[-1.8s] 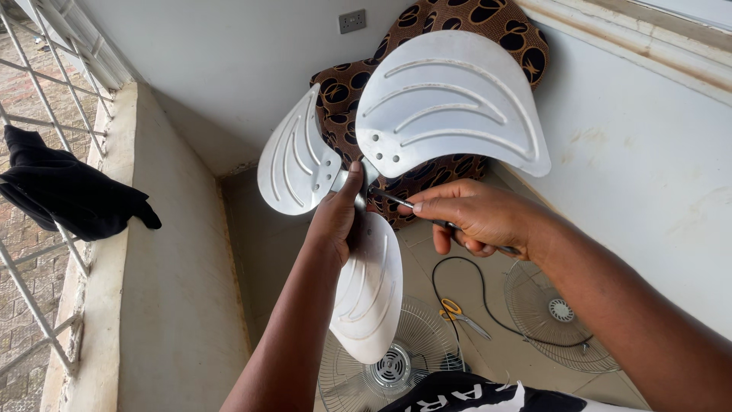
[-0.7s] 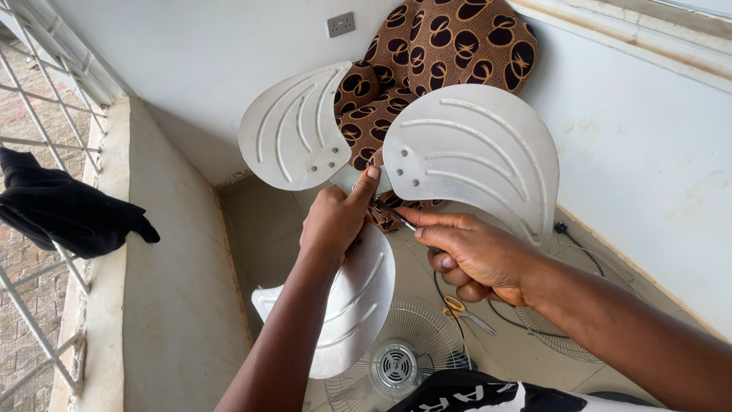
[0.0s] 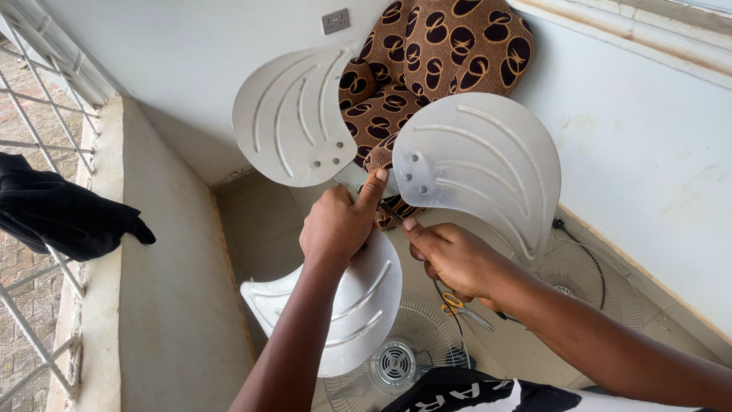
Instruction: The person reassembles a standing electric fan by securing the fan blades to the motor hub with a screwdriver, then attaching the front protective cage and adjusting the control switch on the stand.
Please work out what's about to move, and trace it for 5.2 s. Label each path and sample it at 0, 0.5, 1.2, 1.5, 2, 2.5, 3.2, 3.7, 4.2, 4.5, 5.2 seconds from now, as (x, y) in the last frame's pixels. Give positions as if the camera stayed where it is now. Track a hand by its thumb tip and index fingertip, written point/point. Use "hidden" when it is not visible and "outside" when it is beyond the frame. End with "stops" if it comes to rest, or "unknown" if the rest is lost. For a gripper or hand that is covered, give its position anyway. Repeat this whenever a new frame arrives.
silver three-blade fan propeller: (368, 192) (369, 193) (367, 200) (366, 201) (365, 198) (355, 198) (357, 202) (358, 204) (358, 206) (362, 208) (356, 193)
black screwdriver: (444, 263) (447, 276) (441, 248) (431, 247) (439, 270) (432, 267) (431, 241) (435, 243) (429, 236) (427, 244) (445, 268)
left hand: (383, 173)/(357, 220) (385, 177)/(362, 226) (380, 180)/(360, 227) (382, 183)/(362, 227) (381, 180)/(366, 230) (364, 179)/(362, 229) (360, 183)/(365, 232) (365, 183)/(365, 236) (367, 183)/(365, 233) (372, 185)/(360, 232) (361, 176)/(355, 224)
right hand: (411, 223)/(430, 264) (414, 224)/(444, 254) (412, 239)/(414, 238) (408, 231)/(436, 262) (409, 230)/(435, 257) (413, 233)/(415, 253) (418, 258)/(410, 232) (422, 256)/(416, 231) (419, 237)/(431, 244) (409, 237)/(440, 266) (411, 228)/(433, 253)

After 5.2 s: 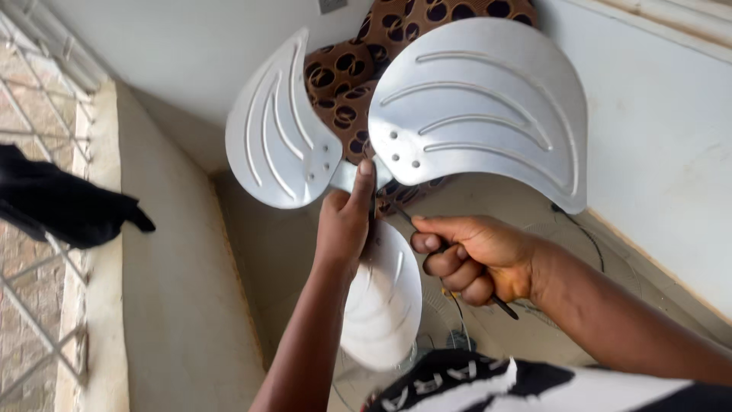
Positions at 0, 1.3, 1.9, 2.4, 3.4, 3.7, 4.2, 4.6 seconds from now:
silver three-blade fan propeller: (361, 183) (367, 199) (371, 202) (369, 196) (352, 216) (342, 216) (356, 217) (355, 221)
black screwdriver: (453, 259) (428, 235) (445, 268) (442, 279) (448, 264) (430, 261) (430, 245) (429, 250)
left hand: (367, 166)/(361, 215) (378, 184)/(361, 222) (383, 188)/(363, 232) (377, 182)/(364, 231) (346, 196)/(362, 226) (344, 204)/(346, 230) (348, 203)/(363, 242) (354, 207)/(359, 240)
right hand: (419, 218)/(441, 243) (405, 223)/(436, 251) (405, 231)/(434, 251) (407, 224)/(435, 249) (419, 246)/(410, 235) (405, 244)/(395, 237) (417, 257)/(414, 231) (418, 263)/(418, 243)

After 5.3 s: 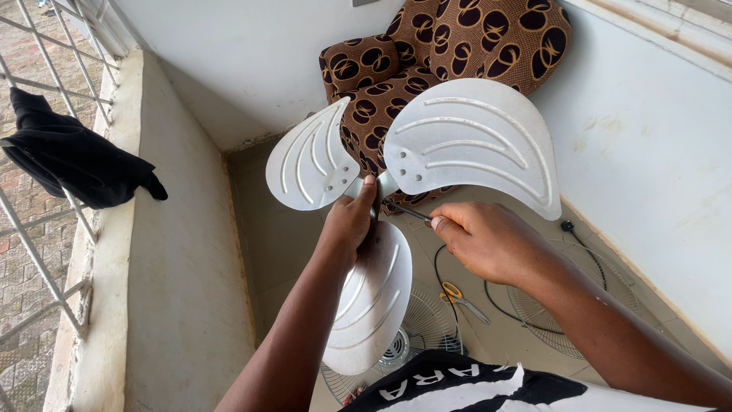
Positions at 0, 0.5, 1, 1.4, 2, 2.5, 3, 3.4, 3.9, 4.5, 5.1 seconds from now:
silver three-blade fan propeller: (368, 192) (381, 190) (384, 181) (387, 181) (385, 186) (392, 188) (385, 190) (339, 240) (335, 276) (381, 283) (394, 304)
black screwdriver: (439, 224) (444, 223) (460, 250) (461, 256) (448, 234) (465, 270) (458, 266) (448, 266) (413, 274) (403, 270) (407, 292)
left hand: (368, 176)/(371, 212) (386, 169)/(374, 209) (393, 165)/(374, 209) (395, 164)/(374, 206) (398, 167)/(371, 204) (404, 174)/(376, 216) (389, 178)/(373, 220) (338, 236)/(338, 256) (334, 275)/(339, 294) (381, 289)/(385, 296) (393, 309)/(395, 315)
right hand: (431, 223)/(436, 227) (430, 217)/(454, 242) (432, 216)/(454, 246) (432, 217)/(455, 245) (428, 222)/(453, 256) (433, 227)/(461, 256) (427, 241)/(441, 260) (423, 247)/(434, 260) (393, 263)/(402, 270) (390, 275)/(396, 281) (398, 304)/(403, 302)

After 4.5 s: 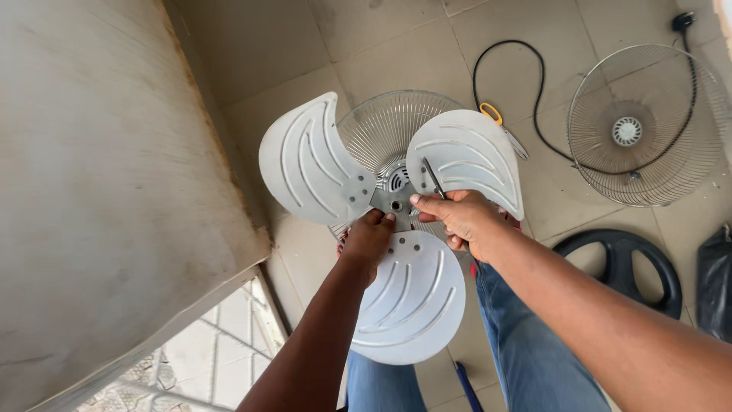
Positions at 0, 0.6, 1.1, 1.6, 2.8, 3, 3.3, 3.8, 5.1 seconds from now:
silver three-blade fan propeller: (396, 206) (403, 192) (405, 185) (403, 186) (401, 185) (401, 184) (402, 184) (402, 188) (397, 199)
black screwdriver: (441, 192) (424, 185) (420, 180) (419, 180) (415, 182) (416, 181) (414, 179) (411, 182) (415, 207)
left hand: (393, 214)/(399, 223) (400, 200)/(402, 206) (400, 195)/(400, 199) (401, 198)/(403, 201) (403, 195)/(407, 194) (405, 193)/(409, 192) (407, 193)/(410, 193) (408, 206)/(406, 210) (374, 217)/(371, 228)
right hand: (417, 202)/(424, 209) (410, 200)/(417, 196) (410, 195)/(418, 191) (411, 194)/(417, 190) (409, 187)/(412, 189) (410, 187)/(412, 188) (410, 185)/(412, 185) (407, 189)/(413, 188) (407, 214)/(409, 215)

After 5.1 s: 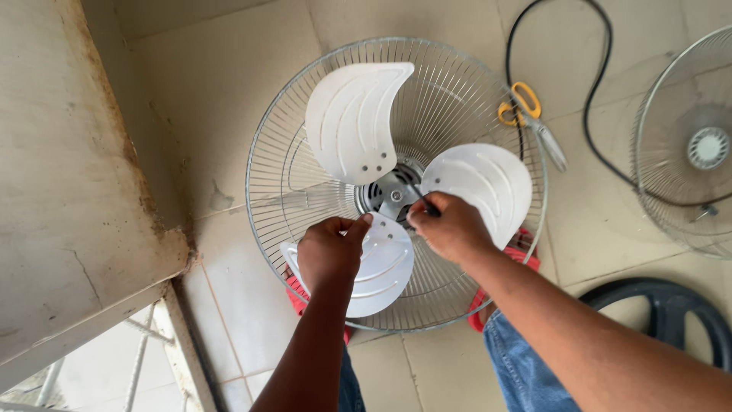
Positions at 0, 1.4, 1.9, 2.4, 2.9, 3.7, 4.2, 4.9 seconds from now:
silver three-blade fan propeller: (396, 196) (366, 242) stops
black screwdriver: (424, 201) outside outside outside hidden hidden hidden hidden
right hand: (410, 217)/(414, 216) outside outside outside outside outside outside (508, 260)/(500, 258)

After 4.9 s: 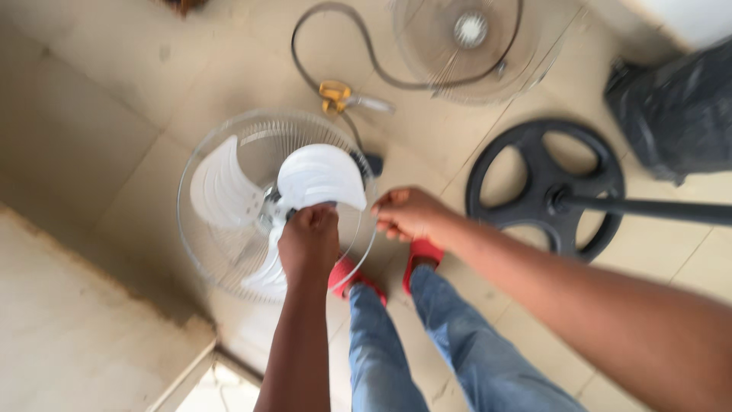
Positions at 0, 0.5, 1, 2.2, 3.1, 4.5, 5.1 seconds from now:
silver three-blade fan propeller: (272, 211) (272, 211) (272, 211) (316, 197) hidden hidden hidden
fan motor with rear wire cage: (276, 207) (276, 207) (276, 207) (304, 216) outside hidden hidden
black fan stand with round base: (555, 199) (555, 199) (555, 199) (555, 199) (555, 199) (457, 183) (279, 167)
left hand: (330, 211)/(327, 212) (265, 233)/(267, 236) (243, 244)/(219, 255) (196, 267)/(203, 265) unknown
right hand: (373, 213)/(373, 214) (339, 187)/(341, 190) (329, 195)/(328, 197) (444, 165)/(443, 169) (713, 265)/(677, 209) unknown

